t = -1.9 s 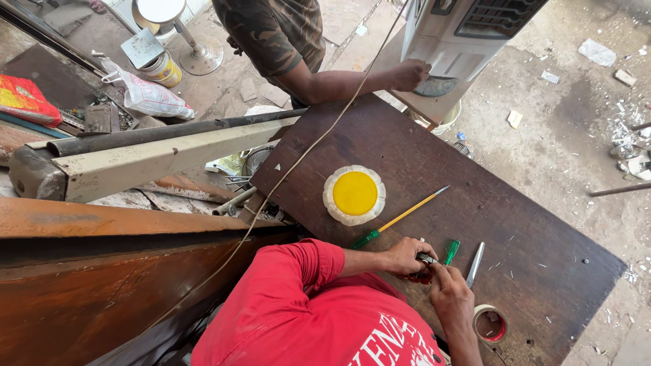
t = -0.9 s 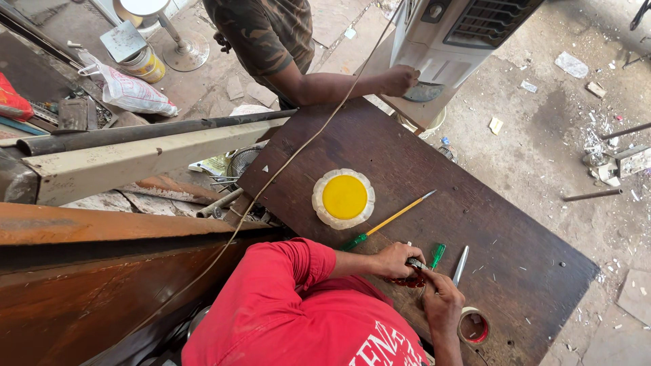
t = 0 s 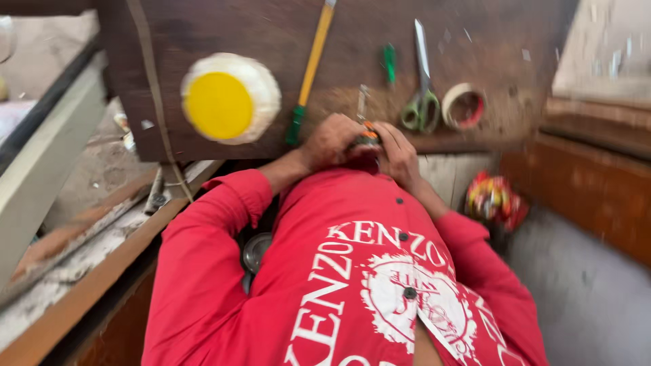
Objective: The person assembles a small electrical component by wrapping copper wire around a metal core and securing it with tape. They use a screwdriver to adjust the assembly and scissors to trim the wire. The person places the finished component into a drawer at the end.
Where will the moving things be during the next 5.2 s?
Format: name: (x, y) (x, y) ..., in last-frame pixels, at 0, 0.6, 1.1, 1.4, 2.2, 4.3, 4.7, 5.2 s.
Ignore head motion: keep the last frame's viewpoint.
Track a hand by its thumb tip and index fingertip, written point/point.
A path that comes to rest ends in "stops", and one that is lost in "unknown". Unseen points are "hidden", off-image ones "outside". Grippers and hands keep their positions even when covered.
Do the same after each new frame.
copper-wound motor stator with shaft: (365, 138) (369, 137) (366, 158) (370, 167) (368, 160) (355, 155) (371, 145) (343, 135)
small green screwdriver: (390, 69) (390, 69) (390, 69) (390, 69) (390, 69) hidden (409, 118) (413, 83)
left hand: (366, 149)/(364, 131) (371, 149)/(369, 131) (366, 164)/(371, 153) (365, 175)/(376, 160) (367, 171)/(375, 149) (355, 153)/(351, 139) (377, 148)/(378, 127) (346, 142)/(348, 125)
right hand: (378, 143)/(377, 123) (375, 144)/(380, 126) (367, 158)/(372, 132) (379, 168)/(378, 151) (375, 157)/(376, 138) (382, 118)/(383, 120) (383, 117)/(383, 116) (372, 117)/(372, 105)

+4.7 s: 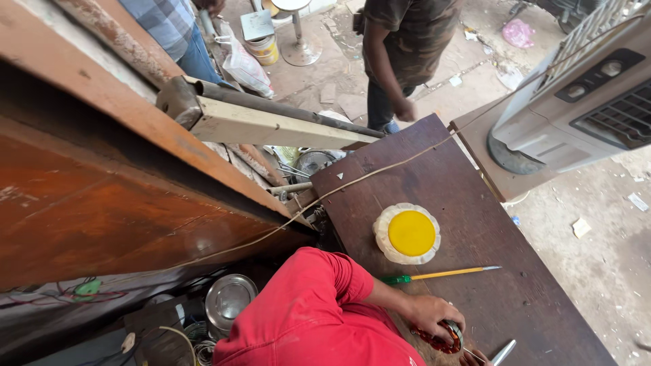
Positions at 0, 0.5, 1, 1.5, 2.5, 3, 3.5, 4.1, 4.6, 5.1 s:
copper-wound motor stator with shaft: (446, 337) (442, 314) (445, 332) (442, 333) (423, 307) (422, 302) (422, 304) (425, 307) (427, 327) (427, 327)
small green screwdriver: (474, 355) (517, 336) (518, 361) outside (472, 313) stops
green-handled scissors: (503, 353) (503, 353) (503, 353) (503, 353) (503, 353) (503, 353) (503, 353) (503, 353) (518, 349) (498, 353)
left hand: (450, 342)/(462, 332) (445, 313)/(456, 307) (460, 330)/(468, 321) (459, 330)/(472, 322) (454, 317)/(468, 311) (455, 316)/(469, 311) (453, 316)/(465, 311) (453, 316)/(464, 310) (483, 346)/(493, 333) (484, 326)/(488, 321)
right hand: (466, 331)/(462, 332) (479, 321)/(482, 316) (477, 332)/(491, 336) (475, 331)/(483, 337) (473, 334)/(479, 330) outside outside outside (492, 364)/(491, 359) (458, 364)/outside

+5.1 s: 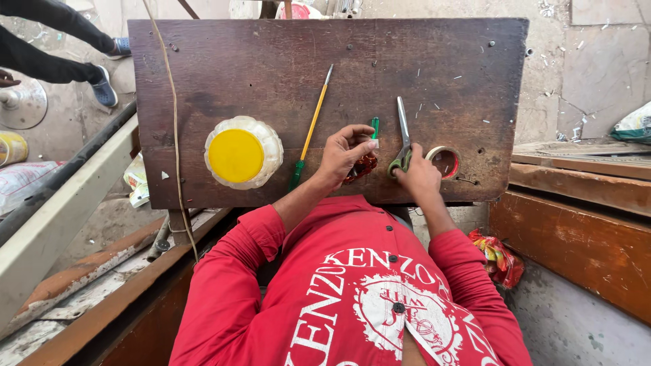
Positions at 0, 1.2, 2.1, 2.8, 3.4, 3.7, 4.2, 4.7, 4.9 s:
green-handled scissors: (404, 144) (394, 159) (377, 157) (379, 158) (379, 149) (367, 146) (381, 145) stops
small white insulation piece: (374, 144) (372, 146) (379, 170) hidden hidden hidden (366, 169) (361, 167) (358, 165)
left hand: (373, 145)/(373, 137) (369, 144)/(373, 137) (373, 172)/(375, 164) (371, 175)/(374, 167) (371, 166)/(368, 147) (358, 179)/(350, 156) (352, 174)/(353, 156) (351, 173)/(354, 158) (353, 169)/(355, 157)
right hand: (400, 172)/(418, 148) (387, 182)/(402, 150) (379, 157)/(376, 150) (382, 153)/(381, 146) (382, 155)/(380, 144) (372, 164)/(376, 155) (370, 172)/(369, 167) (367, 172)/(365, 165) (366, 171)/(363, 164)

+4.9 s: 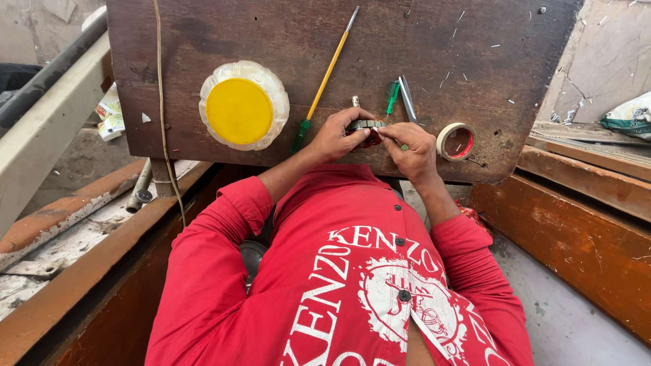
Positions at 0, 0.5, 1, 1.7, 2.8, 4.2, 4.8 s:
copper-wound motor stator with shaft: (366, 130) (367, 131) (365, 129) (363, 129) (355, 122) (353, 147) (350, 139)
left hand: (368, 132)/(371, 119) (371, 132)/(372, 120) (371, 133)/(372, 119) (368, 134)/(374, 117) (366, 130)/(373, 114) (371, 159)/(372, 139) (369, 147)/(375, 128)
right hand: (383, 138)/(382, 129) (380, 139)/(378, 131) (379, 138)/(376, 129) (377, 141)/(370, 127) (384, 132)/(376, 123) (376, 157)/(384, 138) (379, 144)/(384, 128)

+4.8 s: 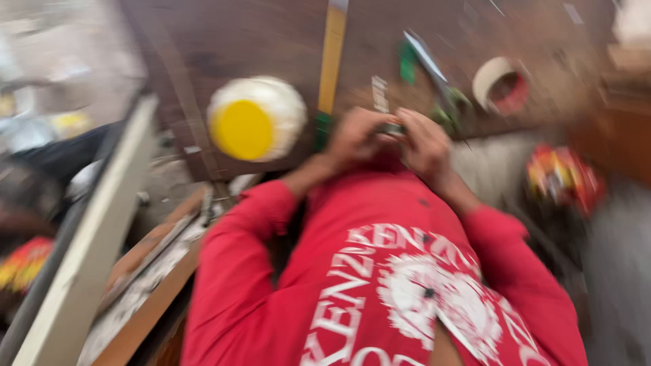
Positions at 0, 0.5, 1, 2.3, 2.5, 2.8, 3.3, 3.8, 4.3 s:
copper-wound motor stator with shaft: (388, 130) (391, 129) (409, 139) (400, 116) (381, 120) (373, 132) (369, 106) (396, 81) (406, 86)
small green screwdriver: (408, 63) (408, 63) (408, 63) (408, 63) (408, 63) (411, 60) (472, 96) (481, 62) (474, 57)
left hand: (391, 138)/(393, 118) (400, 133)/(399, 108) (417, 136)/(419, 111) (389, 127)/(407, 79) (369, 127)/(377, 94) (366, 136)/(370, 115) (368, 110)/(369, 93) (395, 88)/(399, 66) (405, 90)/(410, 70)
right hand: (402, 133)/(403, 115) (397, 117)/(402, 112) (423, 128)/(437, 130) (410, 106)/(417, 104) (386, 104)/(396, 101) (402, 100)/(404, 98) (423, 102)/(431, 96) (427, 80)/(434, 72) (424, 72)/(437, 64)

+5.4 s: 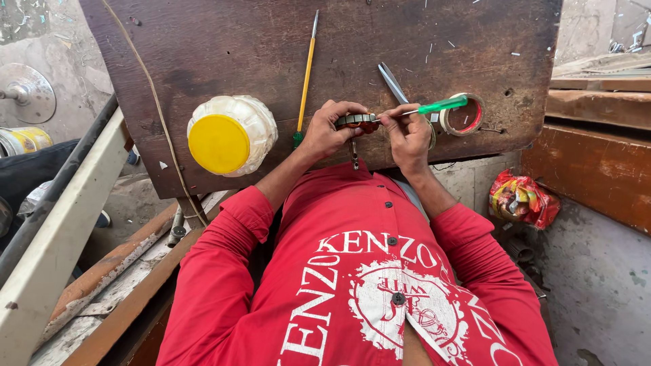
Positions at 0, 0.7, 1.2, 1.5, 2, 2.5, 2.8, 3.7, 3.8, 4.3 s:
small green screwdriver: (427, 109) (425, 75) (431, 102) (430, 105) (359, 124) (384, 90) (373, 96) stops
small white insulation piece: (434, 117) (434, 117) (434, 117) (434, 117) (434, 117) (434, 117) (436, 110) (378, 117) (374, 119) (368, 126)
right hand: (383, 116)/(390, 114) (387, 114)/(389, 110) (390, 110)/(396, 105) (384, 112)/(389, 108) (365, 124)/(362, 115) (391, 110)/(392, 102) (431, 116)/(434, 113) (376, 126)/(376, 119) (374, 127)/(376, 121) (376, 134)/(370, 129)

